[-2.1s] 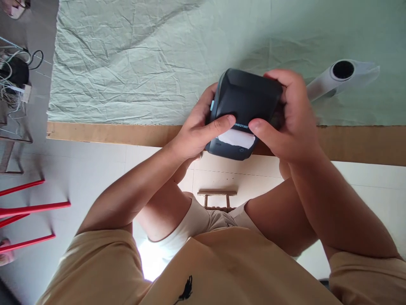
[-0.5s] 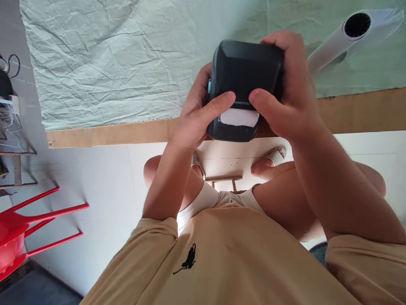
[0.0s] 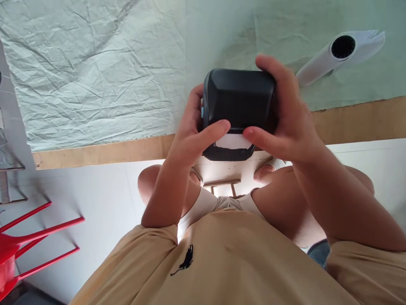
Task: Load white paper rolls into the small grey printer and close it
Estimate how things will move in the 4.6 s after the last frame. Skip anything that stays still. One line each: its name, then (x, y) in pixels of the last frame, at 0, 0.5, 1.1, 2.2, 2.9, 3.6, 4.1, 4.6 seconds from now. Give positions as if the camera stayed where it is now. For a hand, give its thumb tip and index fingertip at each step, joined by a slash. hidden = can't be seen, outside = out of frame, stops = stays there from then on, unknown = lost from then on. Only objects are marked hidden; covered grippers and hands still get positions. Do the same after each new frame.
small dark grey printer: (237, 114) (234, 109) (236, 110) (232, 106) (238, 100) (241, 101) (234, 93) (235, 92)
thick white paper roll with small core: hidden hidden hidden hidden (240, 115) (244, 118) (298, 80) (278, 78)
left hand: (228, 123)/(220, 90) (220, 131)/(212, 89) (210, 130)/(216, 86) (196, 78)/(212, 86) (209, 93)/(220, 83) (214, 111)/(224, 80) (207, 94)/(208, 82) (208, 95)/(210, 82)
right hand: (240, 137)/(245, 62) (235, 139)/(241, 60) (241, 136)/(253, 66) (236, 134)/(239, 58) (246, 109)/(261, 53) (253, 112)/(239, 104) (265, 98)/(277, 87) unknown

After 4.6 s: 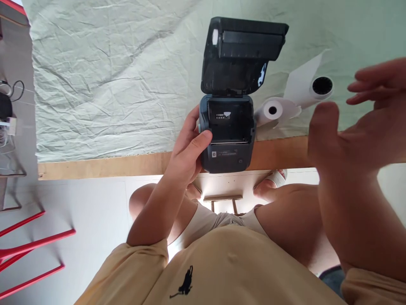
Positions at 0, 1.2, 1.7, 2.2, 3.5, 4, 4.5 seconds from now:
small dark grey printer: (230, 120) (231, 121) (230, 122) (231, 123) (229, 134) (229, 135) (226, 132)
left hand: (205, 124)/(208, 110) (204, 126)/(207, 110) (206, 128)/(210, 111) (207, 130)/(212, 111) (227, 155)/(204, 99) (217, 142)/(220, 117) (179, 110)/(217, 123)

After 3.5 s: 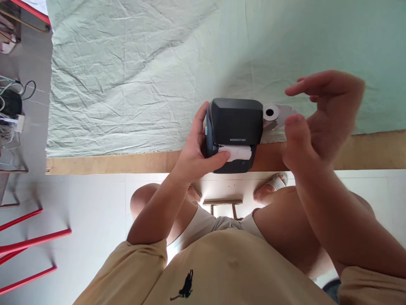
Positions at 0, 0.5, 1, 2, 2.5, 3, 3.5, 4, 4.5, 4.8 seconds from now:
small dark grey printer: (233, 135) (233, 136) (231, 133) (235, 124) stops
thick white paper roll with small core: (270, 114) (270, 114) (270, 114) (270, 114) (270, 114) (270, 114) (270, 114) (272, 114) (269, 113) (292, 102)
thin white paper roll with wide black core: hidden hidden hidden (235, 133) (240, 138) (344, 87) (325, 91) stops
left hand: (231, 154)/(210, 102) (223, 140)/(225, 119) (189, 110)/(222, 124) (219, 131)/(224, 129) (214, 133)/(223, 130) (216, 121)/(224, 125) (218, 118)/(224, 123) (216, 126)/(223, 123) (217, 124)/(221, 126) (215, 124)/(223, 123)
right hand: (241, 128)/(246, 88) (238, 143)/(253, 104) (245, 144)/(248, 108) (261, 118)/(251, 133) (248, 142)/(233, 135) (295, 97)/(318, 84) (296, 124)/(315, 81) (266, 123)/(267, 103) (266, 123)/(261, 105) (283, 115)/(294, 90)

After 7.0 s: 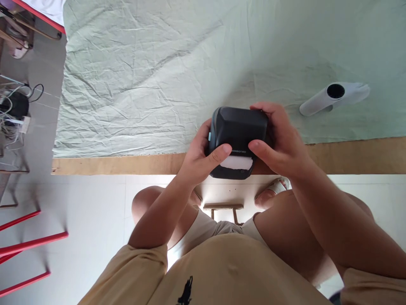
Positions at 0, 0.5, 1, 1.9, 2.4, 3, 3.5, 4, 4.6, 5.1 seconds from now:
small dark grey printer: (237, 141) (239, 141) (236, 141) (239, 128) (242, 136) (236, 128) stops
thick white paper roll with small core: hidden hidden hidden (241, 136) (246, 148) (287, 113) (278, 112) stops
left hand: (228, 148)/(227, 123) (209, 127)/(230, 120) (213, 118)/(217, 141) (226, 126)/(227, 133) (231, 135)/(231, 140) (224, 125)/(227, 130) (225, 128)/(226, 133) (224, 129)/(228, 131) (222, 130)/(227, 132) (217, 125)/(225, 132)
right hand: (246, 142)/(242, 113) (243, 146)/(245, 109) (235, 160)/(244, 108) (287, 108)/(293, 120) (245, 150)/(235, 141) (262, 121)/(271, 109) (300, 106)/(337, 76) (292, 116)/(315, 89) (300, 121)/(314, 86) (292, 120)/(315, 85)

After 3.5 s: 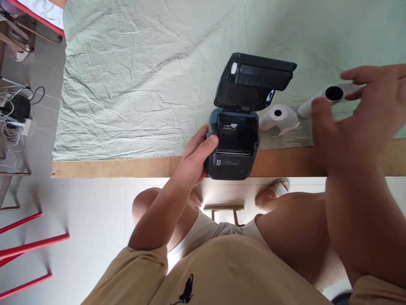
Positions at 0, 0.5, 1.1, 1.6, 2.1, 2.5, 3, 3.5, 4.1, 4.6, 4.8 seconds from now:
small dark grey printer: (235, 132) (236, 131) (237, 131) (237, 132) (237, 131) (235, 132) (234, 132) (236, 133) (234, 146) (233, 140) (231, 140)
thin white paper roll with wide black core: (323, 100) (322, 104) (326, 106) (322, 105) hidden (245, 136) (232, 142) (236, 146) hidden hidden hidden
left hand: (223, 131)/(225, 136) (222, 133)/(226, 134) (220, 133)/(225, 135) (215, 129)/(224, 134) (217, 131)/(225, 136) (222, 129)/(223, 138) (222, 137)/(223, 131) (234, 169)/(217, 109) (227, 147)/(227, 129) (203, 124)/(226, 120) (204, 112)/(223, 129)
right hand: (299, 108)/(336, 78) (292, 118)/(315, 90) (299, 122)/(313, 88) (291, 121)/(314, 87) (287, 137)/(282, 94) (245, 136)/(228, 136) (229, 153)/(226, 157) (270, 136)/(295, 85) (239, 149)/(270, 158) (243, 147)/(265, 153) (236, 157)/(262, 155)

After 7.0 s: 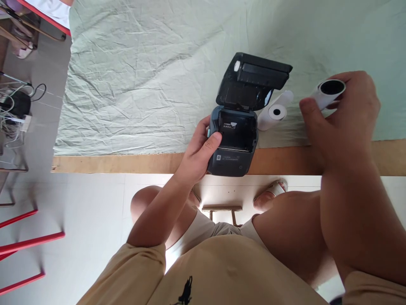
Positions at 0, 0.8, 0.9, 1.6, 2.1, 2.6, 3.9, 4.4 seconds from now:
small dark grey printer: (235, 130) (236, 129) (236, 129) (237, 129) (237, 130) (236, 131) (236, 140) (235, 136)
thick white paper roll with small core: (273, 115) (275, 116) (273, 120) (272, 119) (282, 114) (236, 127) hidden hidden
left hand: (223, 124)/(221, 118) (223, 124)/(221, 117) (223, 124)/(221, 117) (223, 125)/(223, 118) (225, 124)/(223, 119) (223, 128)/(223, 119) (227, 140)/(221, 119) (205, 118)/(226, 121)
right hand: (292, 108)/(314, 89) (264, 128)/(267, 107) (260, 130)/(262, 115) (265, 128)/(260, 107) (267, 127)/(280, 91) (246, 130)/(236, 135) (237, 143)/(240, 110) (234, 144)/(243, 103)

